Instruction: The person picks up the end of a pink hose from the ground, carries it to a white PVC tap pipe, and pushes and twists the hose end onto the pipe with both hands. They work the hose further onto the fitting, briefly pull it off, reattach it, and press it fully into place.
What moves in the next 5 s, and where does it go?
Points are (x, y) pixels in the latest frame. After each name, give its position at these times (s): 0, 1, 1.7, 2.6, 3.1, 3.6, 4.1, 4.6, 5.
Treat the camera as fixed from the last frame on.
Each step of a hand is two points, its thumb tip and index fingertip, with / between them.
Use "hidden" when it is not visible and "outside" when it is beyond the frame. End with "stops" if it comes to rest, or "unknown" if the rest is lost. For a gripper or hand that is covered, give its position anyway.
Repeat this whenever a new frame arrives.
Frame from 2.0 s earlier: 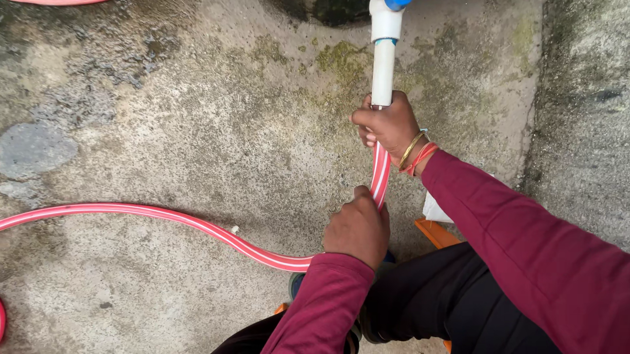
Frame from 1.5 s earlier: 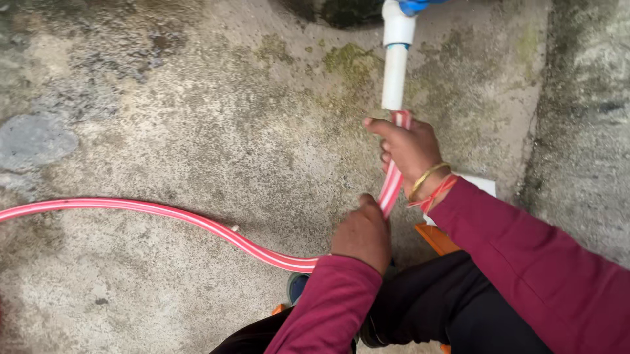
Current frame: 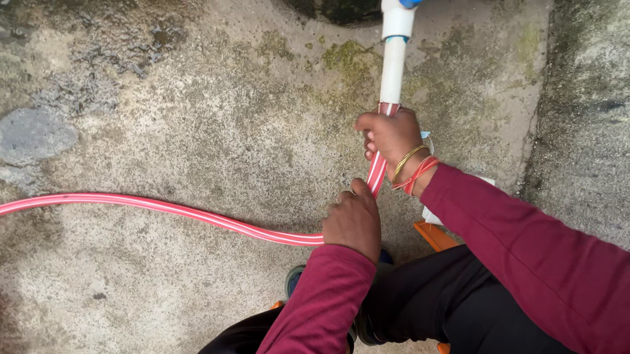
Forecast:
left hand: (364, 198)/(355, 199) (391, 203)/(372, 196) (381, 190)/(364, 189) (367, 193)/(359, 186) (365, 197)/(360, 183) (361, 193)/(345, 165) (367, 193)/(360, 175) (367, 193)/(362, 177) (370, 195)/(365, 176)
right hand: (357, 123)/(371, 123) (367, 101)/(378, 117) (350, 98)/(372, 111) (353, 102)/(367, 112) (347, 110)/(372, 110) (349, 108)/(375, 110) (354, 106)/(372, 105) (357, 94)/(374, 113) (363, 93)/(372, 117)

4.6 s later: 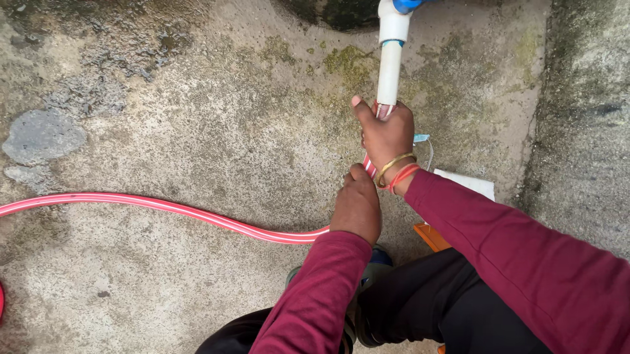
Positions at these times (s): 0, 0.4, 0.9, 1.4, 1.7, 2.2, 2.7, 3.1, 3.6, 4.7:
pink hose with white stripes: (219, 221) (218, 218) (218, 215) (218, 213) (222, 214) (228, 218) (231, 212) (222, 214) stops
left hand: (365, 195)/(359, 179) (368, 198)/(363, 179) (383, 213)/(370, 182) (386, 212)/(377, 184) (379, 209)/(370, 177) (376, 210)/(363, 175) (369, 196)/(357, 183) (364, 184)/(352, 181) (364, 184)/(352, 181) (374, 189)/(359, 180)
right hand: (354, 99)/(370, 117) (360, 97)/(368, 121) (361, 106)/(368, 117) (359, 113)/(378, 113) (356, 112)/(369, 111) (345, 101)/(366, 110) (354, 114)/(368, 112) (365, 97)/(384, 110) (355, 108)/(367, 109) (354, 110)/(363, 111)

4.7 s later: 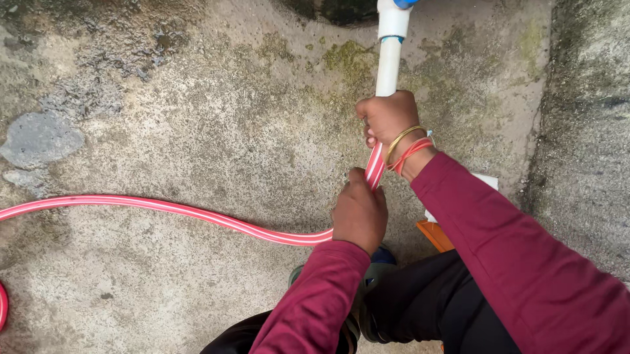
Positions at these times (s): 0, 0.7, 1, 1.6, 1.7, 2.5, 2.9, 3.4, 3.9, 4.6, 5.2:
pink hose with white stripes: (220, 220) (227, 220) (227, 219) (224, 227) (222, 228) (221, 212) (220, 209) (226, 201) (229, 212) (221, 227) (209, 221)
left hand: (379, 190)/(363, 181) (381, 184)/(364, 179) (388, 179)/(365, 175) (389, 176)/(368, 178) (386, 181)/(365, 183) (380, 174)/(368, 173) (389, 177)/(377, 185) (394, 178)/(387, 186) (392, 166)/(381, 174) (402, 230)/(377, 207) (357, 198)/(351, 189)
right hand: (357, 110)/(367, 110) (360, 110)/(387, 107) (357, 109)/(372, 105) (362, 117)/(384, 120) (359, 107)/(380, 116) (362, 93)/(367, 103) (363, 101)/(390, 107) (357, 100)/(364, 105) (355, 102)/(367, 99) (385, 108)/(381, 97) (353, 89)/(372, 107)

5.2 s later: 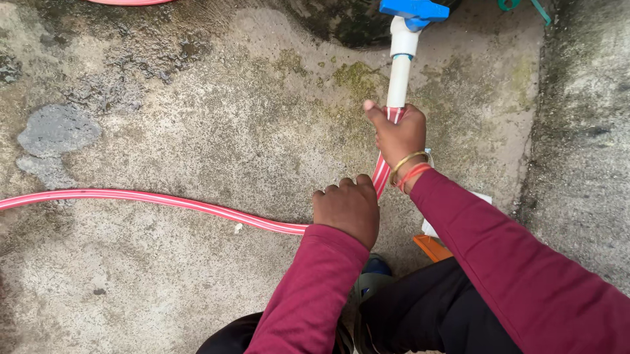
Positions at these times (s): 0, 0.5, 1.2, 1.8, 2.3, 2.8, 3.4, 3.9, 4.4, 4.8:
pink hose with white stripes: (220, 211) (229, 196) (234, 187) (229, 205) (228, 208) (232, 198) (236, 194) (230, 202) (230, 206) (234, 201)
left hand: (361, 200)/(356, 192) (358, 197)/(351, 193) (371, 194)/(364, 194) (380, 185)/(366, 180) (372, 195)/(365, 184) (390, 170)/(385, 175) (403, 161)/(391, 165) (394, 169)/(377, 169) (386, 167)/(375, 172) (381, 160)/(368, 162)
right hand: (363, 99)/(379, 116) (366, 106)/(373, 113) (372, 119)/(394, 116) (369, 106)/(375, 107) (367, 113)/(382, 107) (368, 111)/(380, 102) (378, 125)/(398, 110) (364, 111)/(384, 110) stops

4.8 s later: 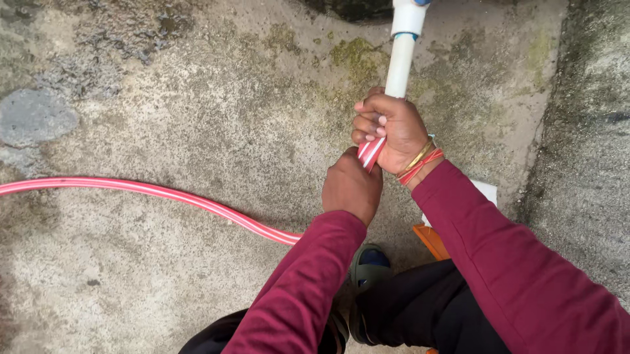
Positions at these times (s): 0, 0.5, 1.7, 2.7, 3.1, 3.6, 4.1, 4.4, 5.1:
pink hose with white stripes: (215, 207) (215, 201) (214, 209) (215, 222) (210, 211) stops
left hand: (376, 160)/(363, 161) (391, 164)/(381, 169) (389, 164)/(372, 167) (382, 227)/(373, 212) (366, 213)/(361, 209) (374, 215)/(366, 211) (374, 214)/(366, 208) (368, 216)/(362, 212) (373, 218)/(353, 198)
right hand: (362, 105)/(380, 108) (365, 115)/(389, 110) (363, 99)/(374, 100) (353, 93)/(377, 107) (370, 83)/(385, 96) (367, 102)/(382, 101) (365, 99)/(373, 102) (394, 95)/(381, 100) (400, 118)/(400, 101)

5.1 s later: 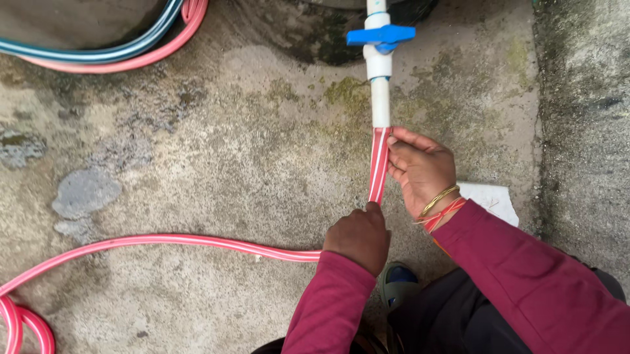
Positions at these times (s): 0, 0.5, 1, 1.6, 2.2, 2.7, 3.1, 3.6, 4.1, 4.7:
pink hose with white stripes: (240, 247) (253, 236) (251, 228) (251, 227) (250, 236) (249, 247) (251, 244) (249, 237) (250, 242) (259, 237)
left hand: (388, 234)/(367, 219) (375, 233)/(353, 221) (370, 237)/(349, 227) (383, 193)/(371, 195) (382, 191)/(378, 198) (391, 190)/(377, 190) (391, 190)/(375, 185) (396, 193)/(375, 190) (389, 189)/(378, 193) (387, 196)/(376, 197)
right hand: (393, 143)/(391, 128) (344, 145)/(359, 145) (339, 136)/(356, 146) (355, 151)/(377, 145) (350, 142)/(368, 142) (346, 140)/(360, 145) (343, 145)/(363, 147) (353, 161)/(378, 149) (351, 147)/(365, 147) (352, 134)/(371, 137)

